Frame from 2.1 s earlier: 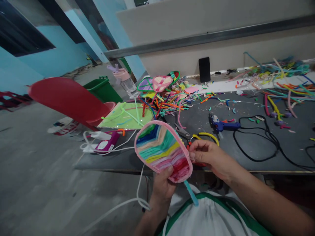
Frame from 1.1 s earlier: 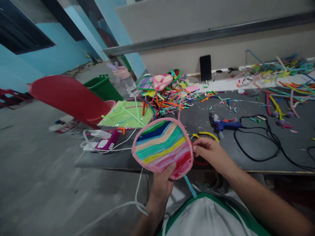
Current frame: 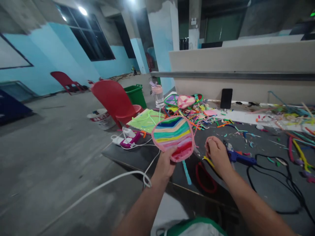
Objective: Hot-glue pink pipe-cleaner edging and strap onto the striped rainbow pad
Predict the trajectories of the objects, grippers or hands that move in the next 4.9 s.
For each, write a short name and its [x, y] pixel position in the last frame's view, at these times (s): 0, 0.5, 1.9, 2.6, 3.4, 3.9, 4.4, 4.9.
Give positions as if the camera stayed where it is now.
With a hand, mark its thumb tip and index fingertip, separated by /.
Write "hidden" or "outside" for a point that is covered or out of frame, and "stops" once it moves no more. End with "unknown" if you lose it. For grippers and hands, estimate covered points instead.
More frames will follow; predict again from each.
striped rainbow pad with pink edging: [174, 138] [176, 150] stops
left hand: [177, 147]/[177, 138] [175, 152]/[174, 161] [192, 154]/[194, 153] [192, 159]/[193, 158] [196, 183]/[194, 188] [193, 181]/[191, 191] [188, 180]/[190, 184] [187, 175]/[192, 178]
right hand: [207, 140]/[206, 145] [204, 142]/[204, 144] [194, 153]/[197, 155] [193, 158]/[197, 159] [195, 179]/[193, 181] [196, 178]/[191, 180] [195, 177]/[187, 178] [195, 174]/[186, 174]

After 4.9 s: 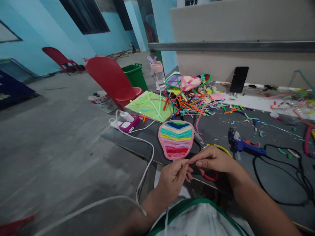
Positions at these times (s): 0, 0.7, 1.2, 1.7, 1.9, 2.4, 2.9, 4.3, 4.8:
striped rainbow pad with pink edging: [176, 139] [176, 139] [176, 139] [176, 139] [176, 139] [176, 139] [175, 143] [205, 199] [203, 202]
left hand: [188, 165]/[193, 167] [177, 150]/[179, 155] [188, 150]/[190, 154] [197, 155]/[192, 158] [196, 159]/[190, 162] [158, 143]/[154, 138] [167, 143]/[163, 132] [183, 212]/[185, 199] [183, 203]/[186, 194]
right hand: [197, 165]/[187, 163] [194, 161]/[183, 150] [200, 145]/[200, 150] [194, 154]/[195, 157] [192, 159]/[195, 161] [197, 142]/[195, 135] [196, 134]/[198, 124] [216, 222]/[220, 200] [213, 229]/[220, 209]

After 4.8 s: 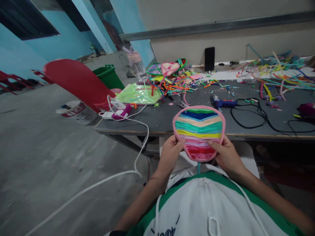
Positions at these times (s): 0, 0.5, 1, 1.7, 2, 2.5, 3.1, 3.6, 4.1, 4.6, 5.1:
striped rainbow pad with pink edging: [199, 132] [199, 133] [196, 135] [193, 139] [193, 139] [192, 140] [191, 141] [190, 140] [188, 140] [188, 139] [182, 135]
left hand: [186, 138]/[187, 136] [176, 134]/[182, 134] [171, 129]/[173, 126] [175, 124]/[175, 118] [176, 122]/[178, 118] [176, 123]/[179, 120] [176, 126]/[178, 123] [177, 125]/[178, 125] [173, 123]/[173, 121] [188, 154]/[187, 145] [179, 149]/[180, 142]
right hand: [209, 141]/[211, 132] [210, 140]/[211, 131] [208, 142]/[209, 131] [214, 123]/[208, 120] [212, 122]/[206, 120] [209, 122]/[204, 121] [208, 123]/[203, 121] [208, 123]/[202, 122] [205, 127]/[199, 126] [205, 126]/[200, 125] [199, 144]/[196, 136]

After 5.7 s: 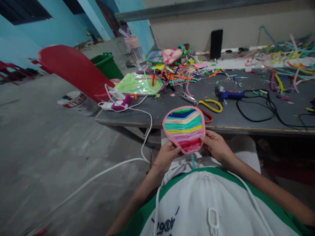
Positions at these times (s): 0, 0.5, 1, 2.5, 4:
striped rainbow pad with pink edging: [185, 129] [185, 129] [185, 130] [175, 125] [179, 126]
left hand: [182, 147]/[182, 141] [182, 146]/[181, 138] [183, 148]/[181, 139] [178, 154]/[177, 142] [167, 144]/[168, 141]
right hand: [200, 137]/[197, 132] [200, 137]/[197, 131] [201, 137]/[198, 131] [195, 130]/[192, 123] [197, 135]/[194, 127]

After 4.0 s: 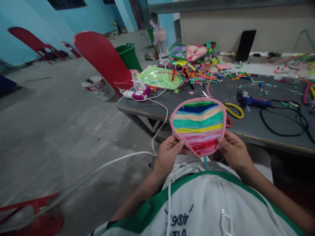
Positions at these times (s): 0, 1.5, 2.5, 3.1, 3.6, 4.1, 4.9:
scissors with red and yellow handles: [228, 111] [237, 155] [211, 153] [210, 154] [214, 154] [227, 104] [234, 105]
left hand: [184, 142]/[185, 139] [186, 140]/[185, 139] [191, 143]/[188, 142] [190, 143]/[189, 142] [190, 143]/[189, 142] [189, 141]/[189, 141] [188, 140]/[188, 139]
right hand: [217, 139]/[214, 130] [231, 159]/[221, 144] [217, 159]/[210, 149] [215, 159]/[209, 150] [219, 158]/[211, 147] [225, 109]/[222, 103] [228, 159]/[222, 162]

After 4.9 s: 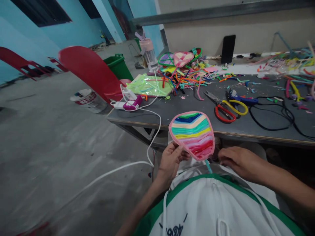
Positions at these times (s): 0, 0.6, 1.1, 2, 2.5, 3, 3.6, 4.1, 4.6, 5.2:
striped rainbow pad with pink edging: [193, 134] [209, 126] [204, 138] [210, 142] [208, 112] [202, 132] [206, 128] [208, 131] [206, 133] [206, 135]
left hand: [184, 145]/[183, 145] [193, 132]/[182, 117] [188, 129]/[185, 127] [190, 127]/[193, 123] [212, 153]/[196, 116] [182, 124]/[188, 119] [203, 145]/[198, 134] [203, 145]/[199, 133] [194, 138]/[195, 131] [185, 140]/[184, 135]
right hand: [225, 160]/[220, 164] [232, 136]/[225, 122] [223, 143]/[216, 133] [227, 128]/[220, 126] [217, 128]/[208, 115] [239, 121]/[238, 108] [236, 120]/[229, 119] [233, 121]/[227, 118] [231, 124]/[225, 120] [232, 123]/[227, 120]

